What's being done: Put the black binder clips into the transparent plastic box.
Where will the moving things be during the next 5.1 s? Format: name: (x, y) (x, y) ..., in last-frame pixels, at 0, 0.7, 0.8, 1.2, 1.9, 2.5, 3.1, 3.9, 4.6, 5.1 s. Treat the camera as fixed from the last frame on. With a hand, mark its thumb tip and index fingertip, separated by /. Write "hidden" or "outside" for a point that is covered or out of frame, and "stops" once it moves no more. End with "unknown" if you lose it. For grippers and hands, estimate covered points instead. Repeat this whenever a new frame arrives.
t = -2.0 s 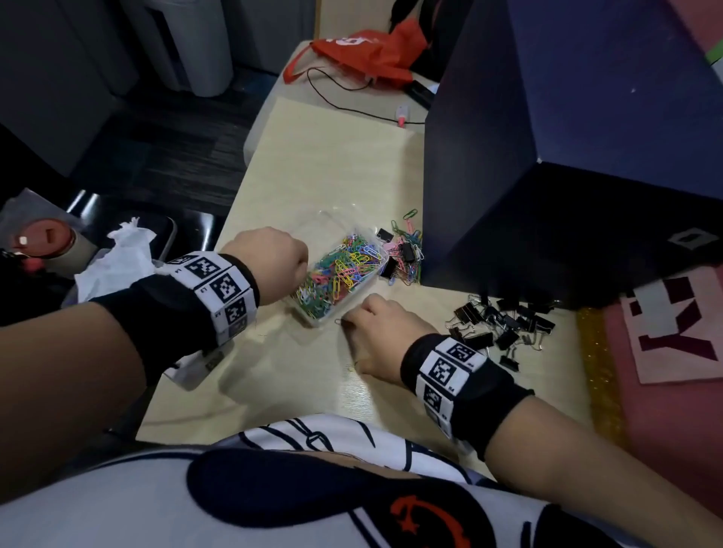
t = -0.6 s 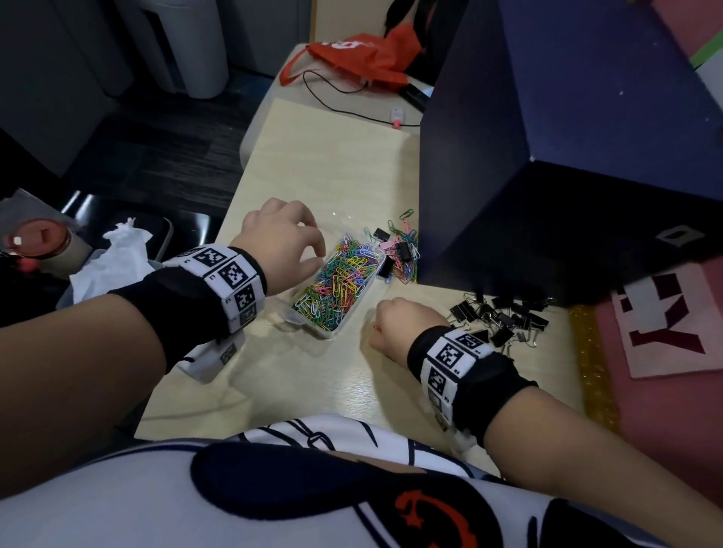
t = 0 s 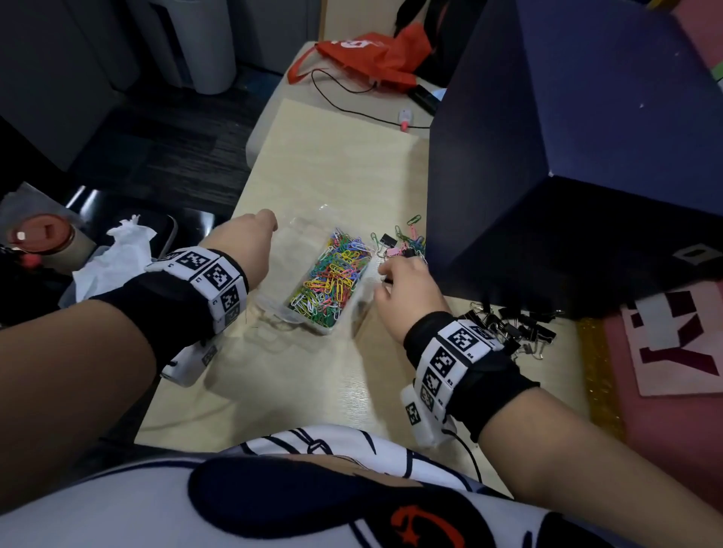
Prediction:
transparent plastic box: (316, 273) (313, 247) (307, 239) stops
bunch of colored paper clips: (406, 243) (406, 243) (406, 243) (406, 243) (406, 243) (406, 243) (405, 252) (392, 288) (389, 341) (391, 339)
black binder clip: (389, 241) (389, 241) (389, 241) (389, 241) (389, 241) (389, 241) (389, 241) (372, 289) (374, 319) (377, 322)
black binder clip: (408, 254) (441, 296) (446, 302) (465, 325) (483, 322) (483, 322) hidden hidden hidden hidden
black binder clip: (386, 278) (385, 319) (389, 329) (395, 338) (421, 331) (463, 333) hidden hidden hidden hidden
left hand: (248, 248)/(268, 225) (277, 226)/(275, 204) (309, 238)/(311, 213) (388, 338)/(401, 319) (419, 334)/(415, 319) (403, 342)/(422, 326) (339, 294)/(341, 278) (320, 283)/(332, 274) (319, 297)/(329, 291) (362, 311)/(374, 309)
right hand: (381, 280)/(380, 267) (402, 324)/(385, 308) (403, 323)/(386, 309) (486, 330)/(476, 309) (490, 366)/(478, 340) (494, 359)/(474, 333) (389, 273)/(391, 247) (356, 291)/(375, 252) (353, 274)/(360, 244) (395, 302)/(397, 284)

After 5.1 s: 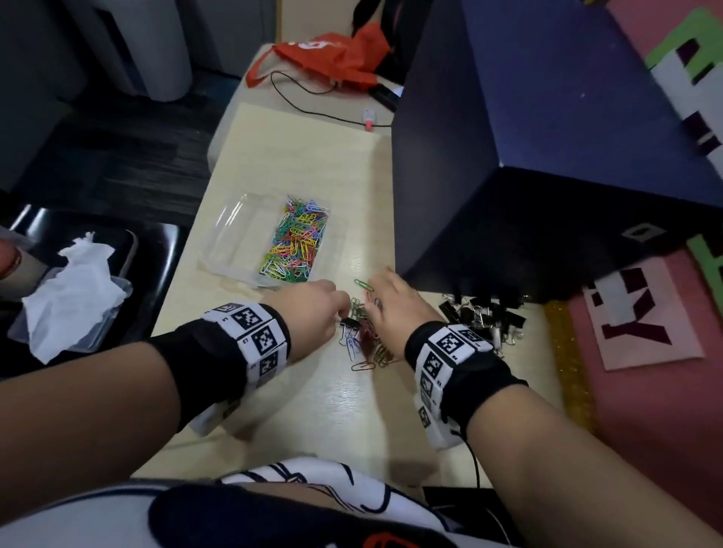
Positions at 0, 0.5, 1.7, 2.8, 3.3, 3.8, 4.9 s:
transparent plastic box: (269, 238) (269, 238) (269, 238) (269, 238) (272, 236) (310, 243) (331, 257)
bunch of colored paper clips: (365, 339) (370, 347) (370, 347) (380, 349) (358, 352) (359, 354) (363, 358)
black binder clip: (350, 323) hidden (332, 312) hidden hidden hidden hidden
left hand: (334, 314)/(347, 310) (352, 322)/(358, 310) (340, 315)/(332, 303) (369, 342)/(364, 315) (306, 281)/(297, 264) (324, 295)/(312, 287) (338, 363)/(337, 350)
right hand: (367, 302)/(369, 284) (420, 338)/(399, 310) (391, 313)/(364, 286) (465, 315)/(472, 305) (398, 340)/(374, 304) (395, 340)/(372, 322) (366, 367)/(367, 333)

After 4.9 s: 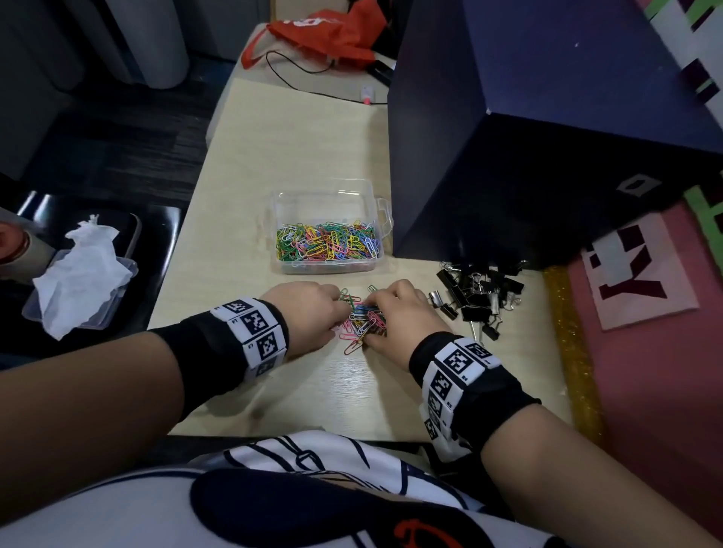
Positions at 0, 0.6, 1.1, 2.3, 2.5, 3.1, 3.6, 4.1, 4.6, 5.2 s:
bunch of colored paper clips: (360, 321) (371, 322) (367, 321) (352, 313) (352, 313) (352, 313) (361, 317) (350, 325) (344, 321) (354, 323)
left hand: (337, 327)/(336, 317) (378, 301)/(386, 292) (345, 329)/(338, 288) (322, 233)/(324, 223) (314, 228)/(320, 212) (324, 285)/(335, 280) (337, 318)/(338, 294) (332, 308)/(328, 306) (315, 230)/(320, 222) (331, 325)/(331, 300)
right hand: (364, 331)/(365, 299) (379, 300)/(383, 310) (386, 343)/(404, 299) (353, 239)/(349, 216) (372, 233)/(363, 221) (382, 285)/(359, 266) (369, 335)/(367, 288) (378, 318)/(362, 315) (357, 236)/(352, 229) (388, 321)/(386, 300)

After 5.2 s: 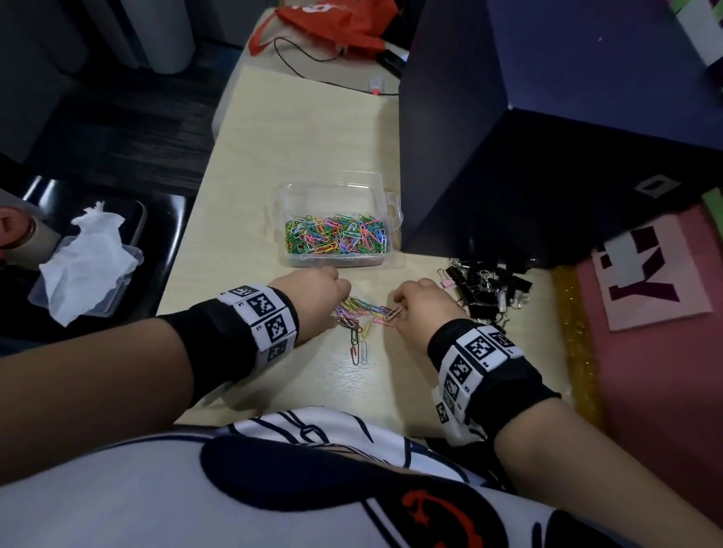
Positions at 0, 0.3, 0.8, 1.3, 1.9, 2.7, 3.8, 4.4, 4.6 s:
bunch of colored paper clips: (361, 318) (347, 325) (349, 327) (345, 327) (341, 337) (356, 351) (374, 341) (380, 336) (370, 326)
left hand: (338, 319)/(339, 294) (330, 304)/(332, 303) (313, 304)/(318, 304) (325, 218)/(329, 216) (323, 299)/(333, 285) (335, 285)/(350, 275) (317, 225)/(320, 221) (358, 362)/(342, 328) (354, 336)/(342, 322)
right hand: (395, 317)/(393, 295) (342, 352)/(349, 302) (370, 302)/(364, 303) (366, 225)/(364, 216) (335, 356)/(344, 307) (359, 376)/(345, 330) (362, 221)/(364, 211) (401, 359)/(390, 320) (384, 344)/(377, 307)

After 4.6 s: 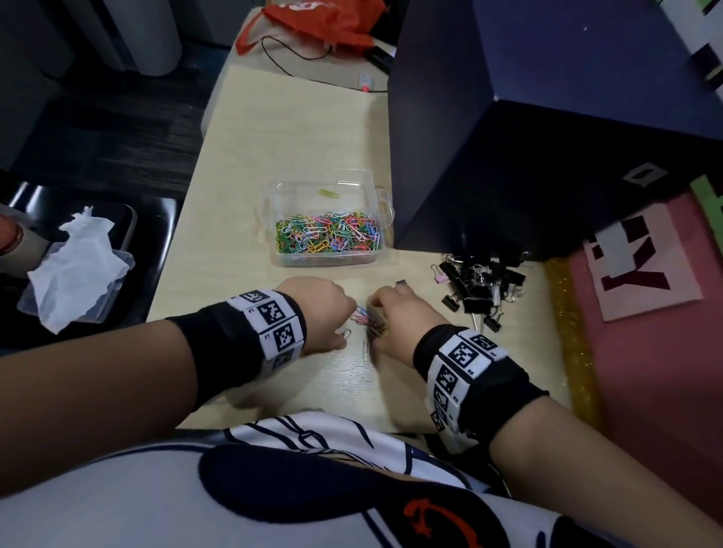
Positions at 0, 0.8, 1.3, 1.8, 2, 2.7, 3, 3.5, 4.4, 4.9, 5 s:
transparent plastic box: (327, 220) (327, 220) (327, 220) (330, 224) (326, 225) (322, 224) (321, 225) (323, 225) (334, 268) (337, 270) (341, 272)
left hand: (348, 334)/(336, 320) (319, 281)/(316, 283) (314, 233)/(316, 233) (312, 253)/(309, 260) (308, 256)/(303, 262) (312, 277)/(317, 245) (314, 282)/(321, 227) (295, 238)/(281, 186) (307, 261)/(276, 202) (313, 258)/(285, 200) (324, 266)/(301, 207)
right hand: (379, 341)/(370, 304) (368, 310)/(368, 302) (367, 277)/(373, 265) (368, 342)/(367, 340) (379, 308)/(382, 311) (371, 268)/(344, 242) (370, 260)/(350, 242) (373, 278)/(351, 257) (372, 275)/(363, 272) (373, 275)/(368, 268) (384, 263)/(360, 259)

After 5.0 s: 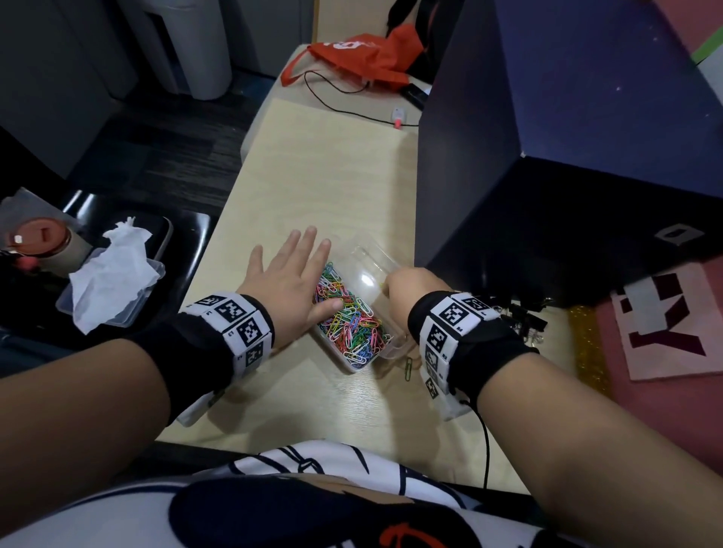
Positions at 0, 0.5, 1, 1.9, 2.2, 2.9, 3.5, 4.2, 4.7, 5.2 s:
transparent plastic box: (358, 304) (356, 303) (356, 301) (359, 301) (359, 300) (358, 296) (370, 298) (365, 294) (365, 294) (351, 286)
left hand: (342, 296)/(325, 237) (349, 310)/(335, 251) (351, 309)/(336, 252) (363, 329)/(365, 271) (373, 331)/(373, 270) (361, 342)/(358, 281) (347, 288)/(345, 236) (315, 271)/(321, 224) (312, 254)/(299, 256) (307, 238)/(292, 237)
right hand: (402, 298)/(378, 291) (397, 281)/(386, 271) (396, 291)/(388, 289) (392, 311)/(397, 306) (417, 297)/(417, 296) (373, 319)/(392, 302) (438, 293)/(433, 289) (407, 362)/(416, 362) (423, 332)/(433, 337) (421, 300)/(410, 283)

